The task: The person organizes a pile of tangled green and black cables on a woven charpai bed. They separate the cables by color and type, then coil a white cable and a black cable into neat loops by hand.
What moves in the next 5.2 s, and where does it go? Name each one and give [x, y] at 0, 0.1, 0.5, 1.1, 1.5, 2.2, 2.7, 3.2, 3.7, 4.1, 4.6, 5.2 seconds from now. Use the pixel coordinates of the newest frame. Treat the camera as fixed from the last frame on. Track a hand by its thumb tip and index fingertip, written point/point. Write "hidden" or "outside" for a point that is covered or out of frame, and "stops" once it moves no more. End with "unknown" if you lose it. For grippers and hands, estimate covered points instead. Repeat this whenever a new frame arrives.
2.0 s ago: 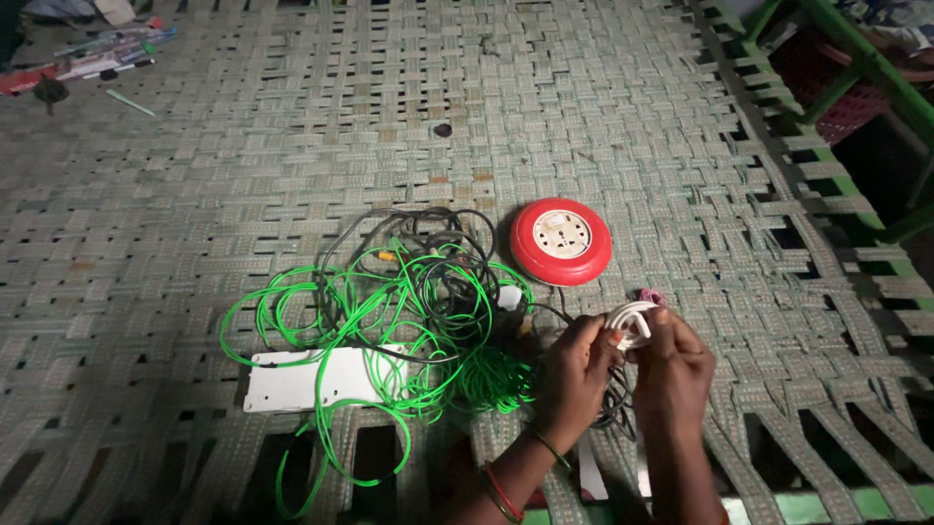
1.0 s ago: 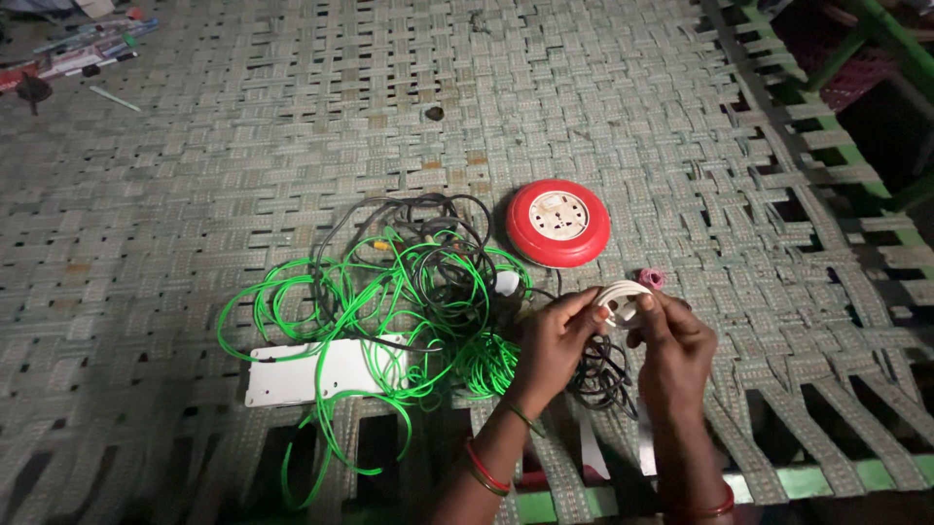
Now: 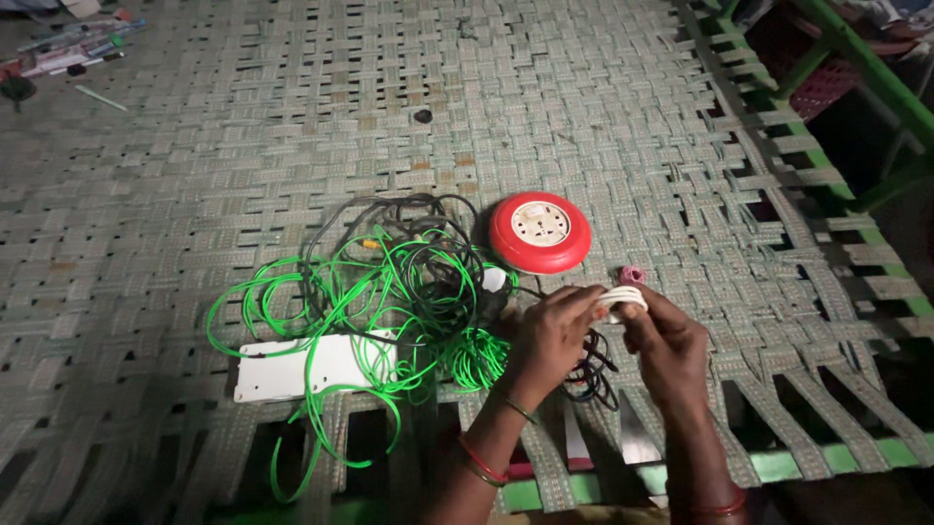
white cable: [622, 300] [639, 304] [680, 301] [708, 303] [721, 303] [641, 311] [644, 302] [613, 297] [609, 295] [619, 308] [605, 299] [612, 300]
red round extension reel: [540, 230] [540, 230] [558, 240] [563, 243] [571, 257] [556, 257] stops
left hand: [599, 309]/[602, 288] [603, 310]/[614, 287] [583, 301]/[595, 278] [589, 296]/[598, 284] [596, 328]/[604, 304] [634, 319]/[642, 278] [632, 326]/[619, 305] [604, 303]/[597, 300] [601, 303]/[594, 301] [609, 313]/[601, 309] [608, 316]/[592, 310] [610, 312]/[597, 299]
right hand: [628, 306]/[624, 285] [648, 307]/[638, 289] [703, 300]/[684, 292] [739, 300]/[712, 299] [758, 305]/[728, 305] [653, 314]/[640, 297] [671, 302]/[644, 305] [628, 304]/[610, 306] [617, 308]/[600, 303] [645, 307]/[623, 312] [631, 301]/[610, 319] [639, 302]/[614, 307]

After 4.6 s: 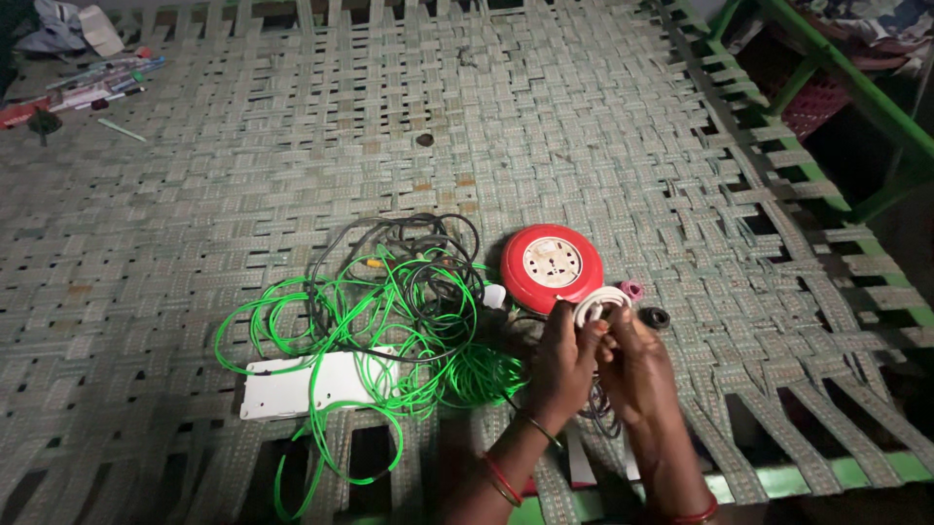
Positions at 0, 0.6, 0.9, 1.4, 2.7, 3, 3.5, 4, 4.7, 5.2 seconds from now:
left hand: [603, 323]/[589, 318] [604, 318]/[593, 306] [592, 319]/[587, 310] [595, 317]/[590, 302] [588, 313]/[585, 306] [597, 318]/[590, 312] [585, 308]/[594, 312] [585, 317]/[594, 317] [601, 320]/[596, 305] [601, 319]/[592, 320]
right hand: [628, 308]/[607, 326] [636, 309]/[611, 315] [630, 313]/[605, 324] [640, 310]/[616, 311] [621, 311]/[603, 309] [623, 318]/[611, 315] [627, 309]/[605, 307] stops

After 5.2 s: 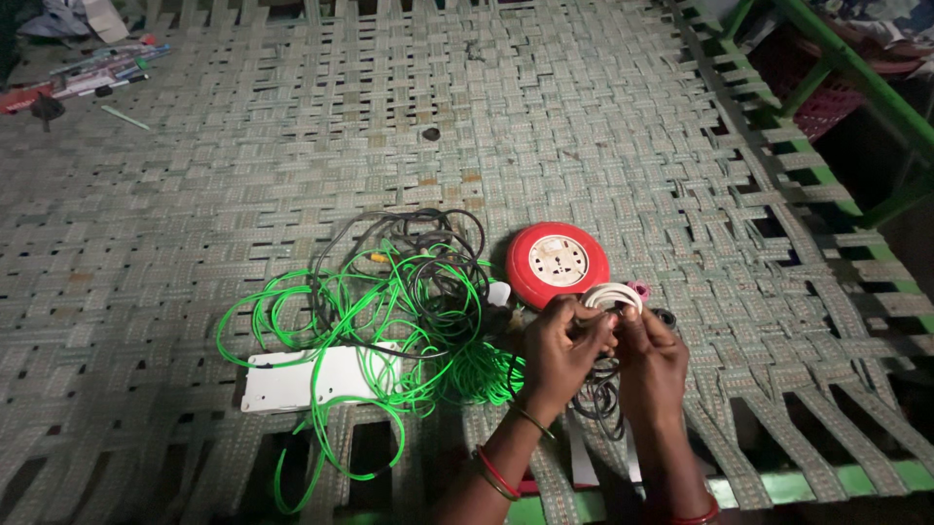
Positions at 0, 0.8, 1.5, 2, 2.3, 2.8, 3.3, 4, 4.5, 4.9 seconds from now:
white cable: [611, 300] [595, 301] [613, 299] [630, 296] [670, 312] [646, 319] stops
thin black cable: [600, 391] [600, 391] [600, 391] [600, 391] [607, 380] [596, 380] [593, 378] [584, 327] [563, 333] [611, 313]
red round extension reel: [558, 265] [558, 265] [558, 265] [558, 265] [558, 265] [558, 265] [559, 263] [547, 216] stops
left hand: [608, 319]/[599, 320] [596, 311]/[570, 291] [597, 313]/[588, 295] [601, 313]/[601, 301] [612, 345]/[605, 319] [593, 337]/[581, 331] [581, 326]/[543, 294] [572, 324]/[560, 304] [528, 272]/[523, 261] [606, 320]/[613, 286]
right hand: [632, 310]/[614, 300] [608, 315]/[597, 298] [625, 308]/[610, 309] [642, 306]/[632, 311] [687, 316]/[687, 310] [665, 329]/[676, 325] [585, 325]/[584, 313] [608, 303]/[605, 297] [615, 328]/[604, 326] [641, 308]/[622, 302]

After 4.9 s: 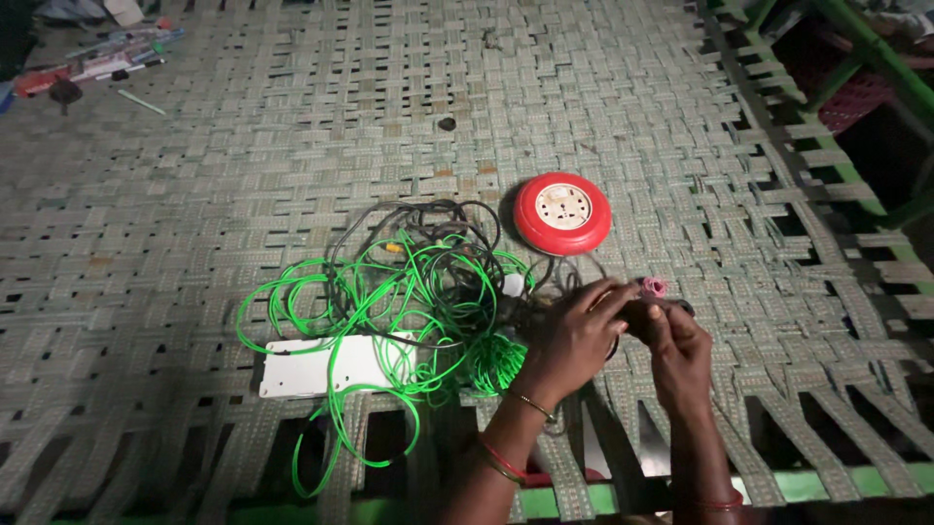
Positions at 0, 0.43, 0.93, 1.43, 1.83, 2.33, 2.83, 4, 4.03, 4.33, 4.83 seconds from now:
thin black cable: [628, 315] [597, 319] [615, 302] [619, 312] [600, 308] [578, 313] [610, 323] [616, 315] [619, 318] [624, 298] [628, 307]
left hand: [618, 320]/[626, 286] [568, 285]/[579, 280] [530, 301]/[532, 258] [617, 324]/[609, 305] [579, 292]/[580, 285] [530, 279]/[523, 268] [594, 310]/[621, 290] [633, 337]/[644, 288] [635, 335]/[641, 286] [629, 328]/[608, 274] [620, 313]/[623, 287]
right hand: [653, 308]/[633, 302] [614, 321]/[607, 319] [641, 315]/[638, 300] [638, 318]/[633, 309] [624, 321]/[615, 324] [601, 343]/[595, 344] [629, 338]/[620, 309] [636, 319]/[617, 317] [636, 318]/[617, 315] [646, 313]/[627, 310] [650, 315]/[628, 324]

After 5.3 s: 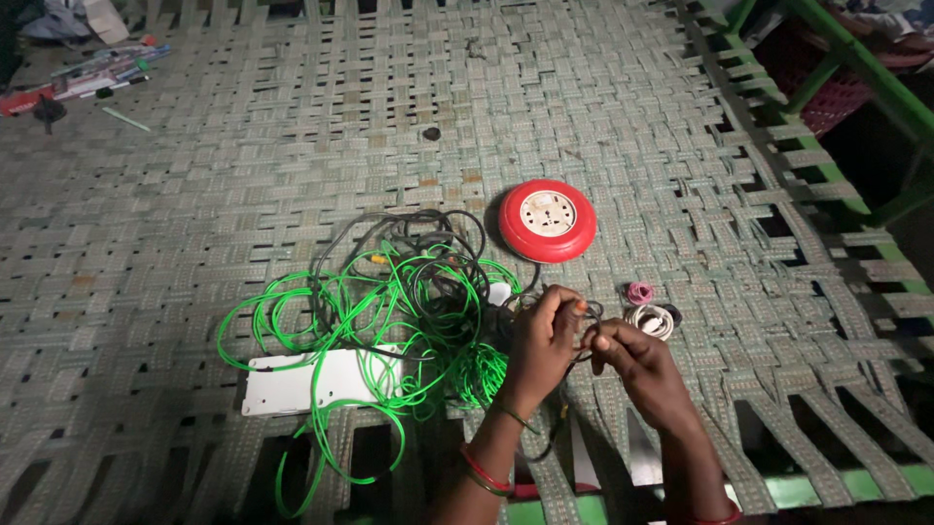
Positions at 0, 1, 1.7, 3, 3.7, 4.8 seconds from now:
thin black cable: [587, 330] [606, 342] [598, 330] [606, 335] [604, 340] [597, 334]
left hand: [582, 305]/[579, 306] [613, 327]/[613, 319] [587, 324]/[592, 317] [606, 323]/[604, 311] [595, 326]/[606, 317] [595, 332]/[601, 320]
right hand: [596, 339]/[586, 347] [644, 318]/[637, 312] [612, 330]/[610, 308] [636, 322]/[630, 324] [627, 322]/[623, 317] [613, 339]/[614, 319]

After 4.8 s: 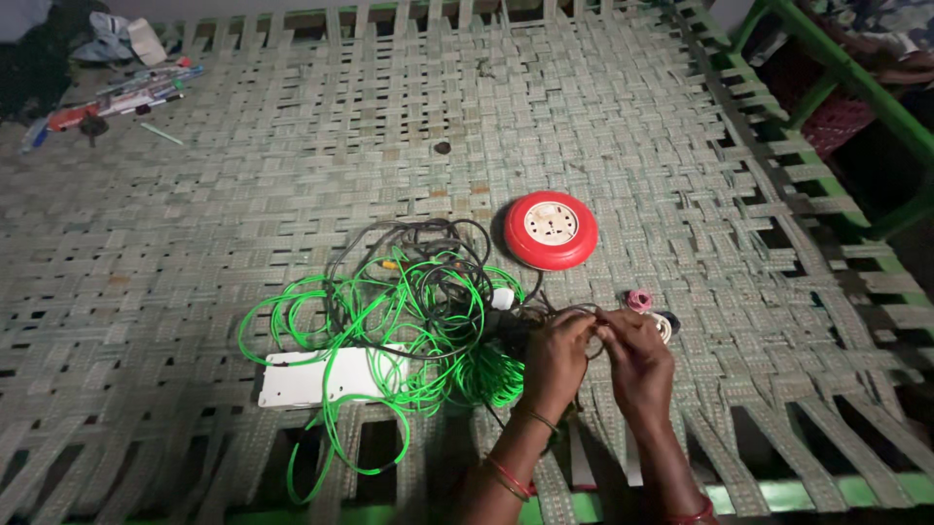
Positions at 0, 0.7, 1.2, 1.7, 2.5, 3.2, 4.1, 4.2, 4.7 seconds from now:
thin black cable: [587, 330] [612, 340] [618, 325] [611, 328] [612, 334] [603, 345] [601, 332] [605, 335] [618, 329]
left hand: [585, 328]/[591, 317] [605, 328]/[610, 318] [611, 331]/[607, 326] [594, 329]/[597, 319] [606, 331]/[604, 325] [590, 318]/[594, 321] [591, 326]/[590, 320] [599, 329]/[599, 322] [605, 331]/[604, 315]
right hand: [601, 334]/[602, 315] [639, 329]/[626, 327] [641, 330]/[629, 328] [622, 335]/[626, 314] [638, 330]/[628, 327] [630, 330]/[618, 330] [610, 338]/[610, 323] [616, 338]/[614, 326] [633, 332]/[624, 332]

